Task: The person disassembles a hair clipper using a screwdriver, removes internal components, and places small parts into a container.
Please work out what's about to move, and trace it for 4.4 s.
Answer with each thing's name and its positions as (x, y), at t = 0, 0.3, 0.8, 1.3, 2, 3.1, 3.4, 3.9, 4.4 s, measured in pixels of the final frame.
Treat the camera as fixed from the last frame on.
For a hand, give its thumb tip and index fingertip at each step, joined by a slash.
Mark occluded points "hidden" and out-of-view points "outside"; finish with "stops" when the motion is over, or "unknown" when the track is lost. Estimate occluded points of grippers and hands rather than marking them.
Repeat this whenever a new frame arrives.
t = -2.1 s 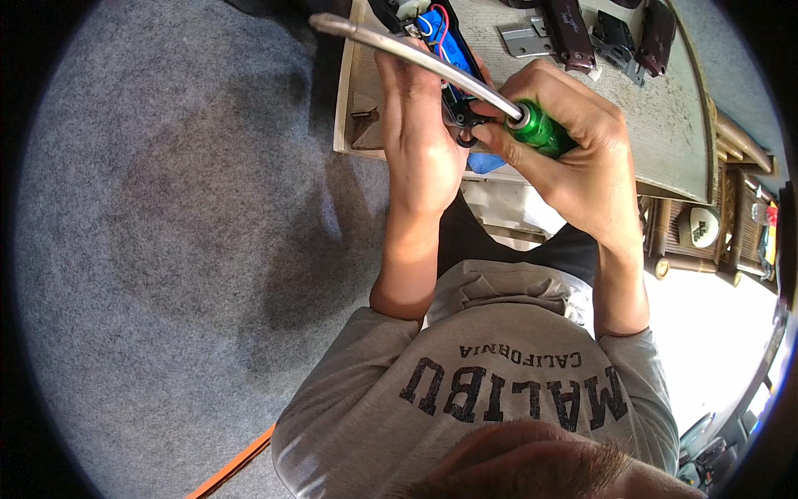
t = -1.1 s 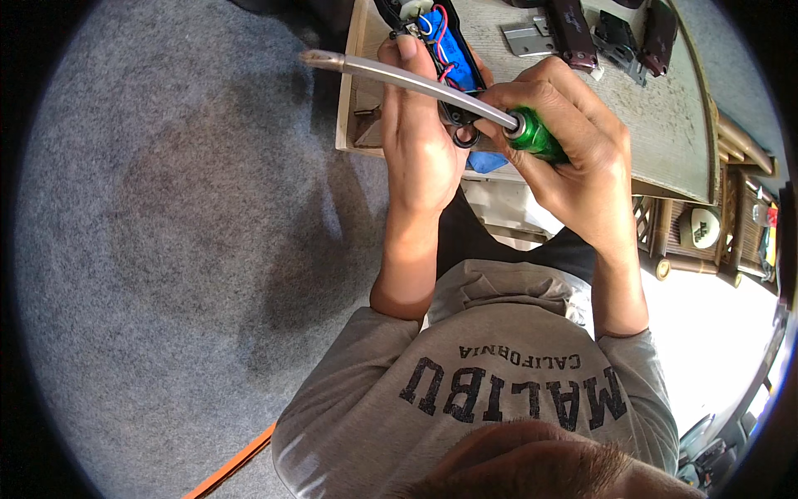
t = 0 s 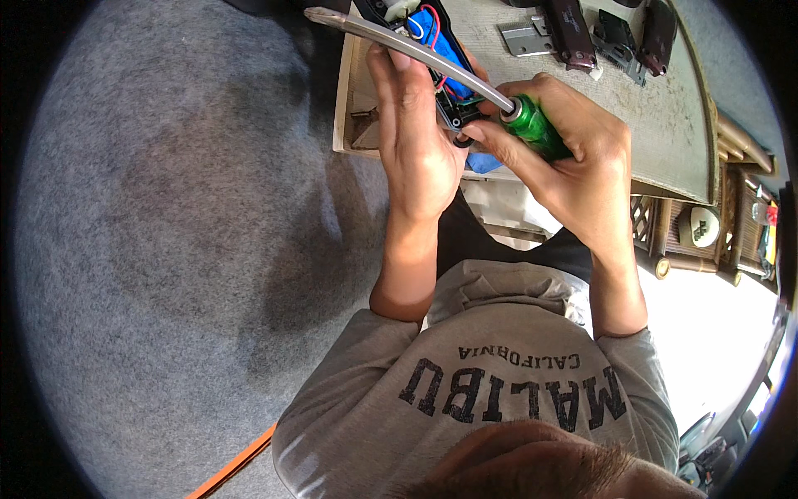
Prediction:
open black hair clipper body with blue battery: (421, 40) (420, 37) (418, 34) (422, 21) (431, 23) (436, 27) (441, 28) (452, 30) (451, 30)
green-handled screwdriver: (499, 100) (495, 104) (491, 103) (495, 93) (510, 69) (538, 77) (536, 80) (523, 102) (524, 99)
left hand: (386, 60)/(446, 41) (388, 67)/(444, 40) (366, 67)/(431, 30) (371, 49)/(442, 27) (388, 41)/(438, 16) (398, 44)/(440, 26) (404, 46)/(448, 25) (424, 65)/(440, 19) (485, 121)/(448, 27)
right hand: (481, 137)/(498, 104) (488, 138)/(501, 113) (479, 130)/(496, 102) (499, 127)/(505, 98) (503, 105)/(502, 81) (503, 119)/(500, 91) (509, 105)/(506, 81) (509, 120)/(510, 95) (513, 115)/(510, 89)

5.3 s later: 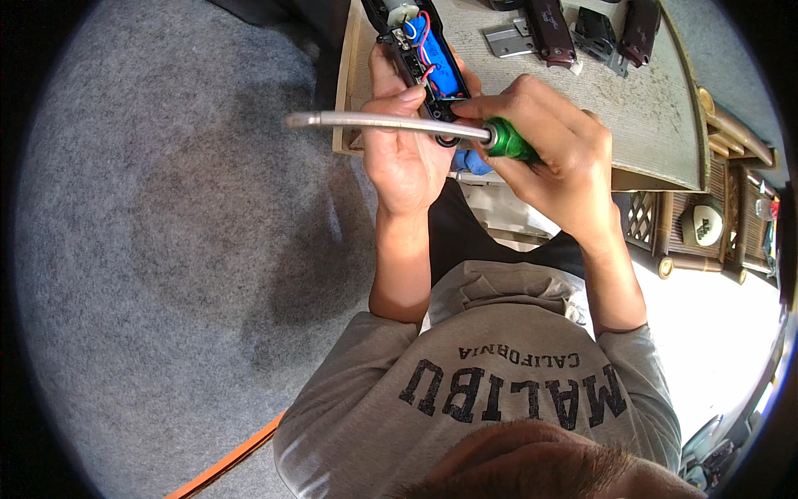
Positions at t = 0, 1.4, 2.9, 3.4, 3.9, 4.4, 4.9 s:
open black hair clipper body with blue battery: (418, 42) (406, 45) (427, 35) (430, 40) (441, 39) (436, 33) (430, 31)
green-handled screwdriver: (474, 132) (457, 178) (475, 64) (467, 60) (472, 74) (466, 90) (470, 98)
left hand: (380, 97)/(430, 35) (360, 65)/(396, 17) (387, 62)/(425, 21) (417, 97)/(437, 35) (415, 95)/(442, 34) (430, 83)/(434, 37) (420, 119)/(439, 23)
right hand: (475, 151)/(475, 111) (478, 160)/(464, 130) (467, 113)/(485, 70) (468, 111)/(487, 75) (474, 122)/(482, 81) (472, 125)/(476, 98) (476, 133)/(473, 100)

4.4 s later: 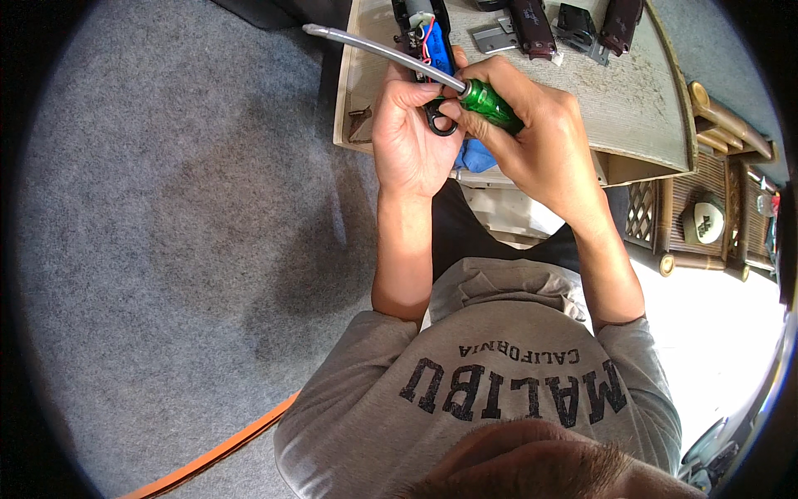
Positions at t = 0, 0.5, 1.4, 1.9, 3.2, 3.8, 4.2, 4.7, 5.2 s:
open black hair clipper body with blue battery: (426, 35) (420, 33) (408, 31) (415, 34) (423, 35) (420, 35) (429, 34) stops
green-handled screwdriver: (454, 84) (457, 90) (446, 113) (455, 150) (466, 149) (464, 133) (474, 91) (473, 106) (467, 135)
left hand: (423, 79)/(427, 39) (413, 109)/(430, 26) (364, 78)/(415, 24) (384, 78)/(424, 33) (422, 71)/(426, 36) (413, 62)/(430, 44) (412, 58)/(440, 38) (411, 58)/(443, 41) (415, 60)/(437, 42)
right hand: (461, 115)/(463, 90) (465, 122)/(460, 91) (469, 128)/(454, 96) (468, 148)/(466, 127) (477, 146)/(465, 119) (481, 141)/(472, 117) (489, 131)/(481, 101) (490, 135)/(481, 107) (481, 148)/(484, 122)

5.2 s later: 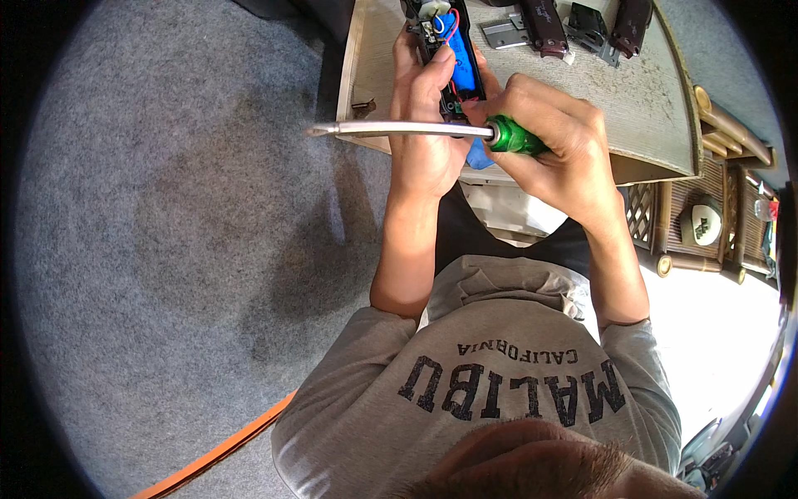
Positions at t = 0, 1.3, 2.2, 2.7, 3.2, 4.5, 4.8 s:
open black hair clipper body with blue battery: (443, 32) (429, 31) (451, 30) (434, 32) (423, 29) (440, 29) (434, 27)
green-handled screwdriver: (476, 131) (476, 86) (484, 43) (511, 30) (512, 29) (470, 84) (467, 113)
left hand: (426, 54)/(448, 38) (447, 83)/(452, 45) (433, 75)/(471, 18) (415, 81)/(451, 9) (383, 77)/(457, 4) (406, 50)/(454, 32) (407, 50)/(457, 36)
right hand: (489, 145)/(494, 119) (490, 115)/(494, 99) (488, 108)/(493, 64) (500, 88)/(515, 81) (504, 84)/(521, 75) (491, 110)/(493, 83) (503, 124)/(497, 88)

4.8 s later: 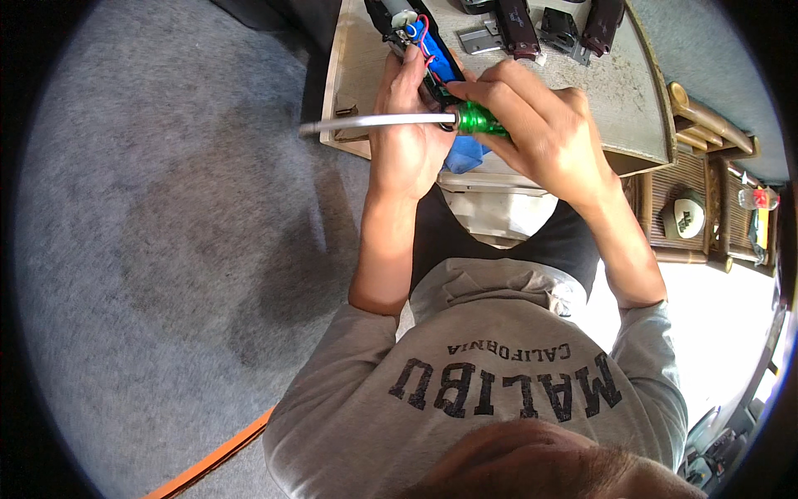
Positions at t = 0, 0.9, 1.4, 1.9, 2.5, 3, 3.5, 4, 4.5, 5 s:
open black hair clipper body with blue battery: (413, 37) (433, 42) (429, 41) (420, 42) (426, 42) (422, 38) (419, 37) (423, 37) stops
green-handled screwdriver: (444, 119) (460, 142) (458, 153) (451, 121) (473, 63) (469, 45) (483, 33) (486, 35) (484, 36) (465, 56)
left hand: (387, 59)/(435, 45) (443, 85)/(433, 47) (442, 90)/(411, 45) (412, 86)/(431, 52) (425, 85)/(438, 64) (421, 85)/(436, 60) (415, 87)/(443, 56) (405, 81)/(443, 50) (417, 92)/(446, 52) (428, 103)/(444, 56)
right hand: (479, 128)/(472, 93) (474, 123)/(465, 109) (472, 128)/(466, 115) (469, 125)/(462, 103) (485, 106)/(466, 91) (479, 95)/(466, 78) (480, 80)/(467, 60) (482, 80)/(471, 59) (481, 79)/(468, 61) (471, 96)/(470, 77)

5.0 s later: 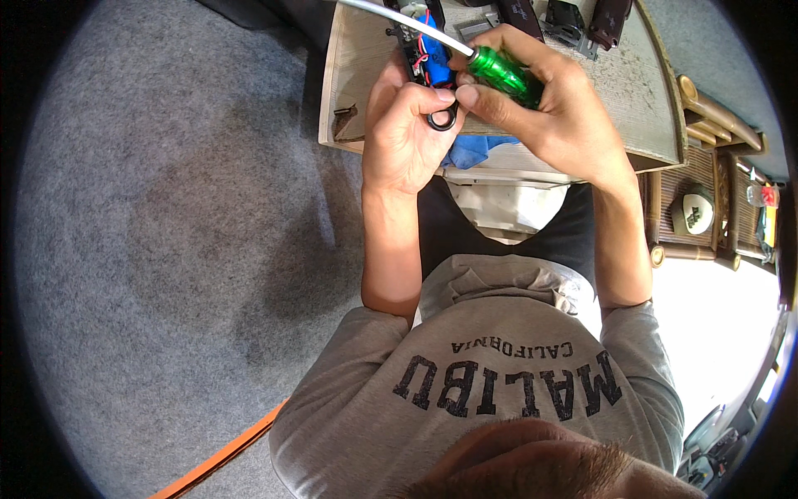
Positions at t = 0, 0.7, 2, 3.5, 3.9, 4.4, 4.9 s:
open black hair clipper body with blue battery: (423, 35) (430, 39) (424, 37) (423, 13) (420, 16) (420, 17) (403, 21)
green-handled screwdriver: (464, 50) (464, 55) (478, 41) (619, 14) (625, 16) (646, 54) (522, 37)
maroon clipper cover: (608, 21) (608, 21) (608, 21) hidden hidden outside (449, 12)
left hand: (427, 99)/(442, 50) (440, 119)/(448, 41) (440, 103)/(441, 43) (453, 78)/(433, 15) (450, 84)/(431, 20) (448, 80)/(430, 27) (420, 53)/(418, 24)
right hand: (472, 91)/(470, 72) (476, 109)/(477, 81) (466, 87)/(486, 82) (609, 29)/(630, 14) (620, 38)/(648, 39) (575, 52)/(594, 43) (463, 74)/(494, 48)

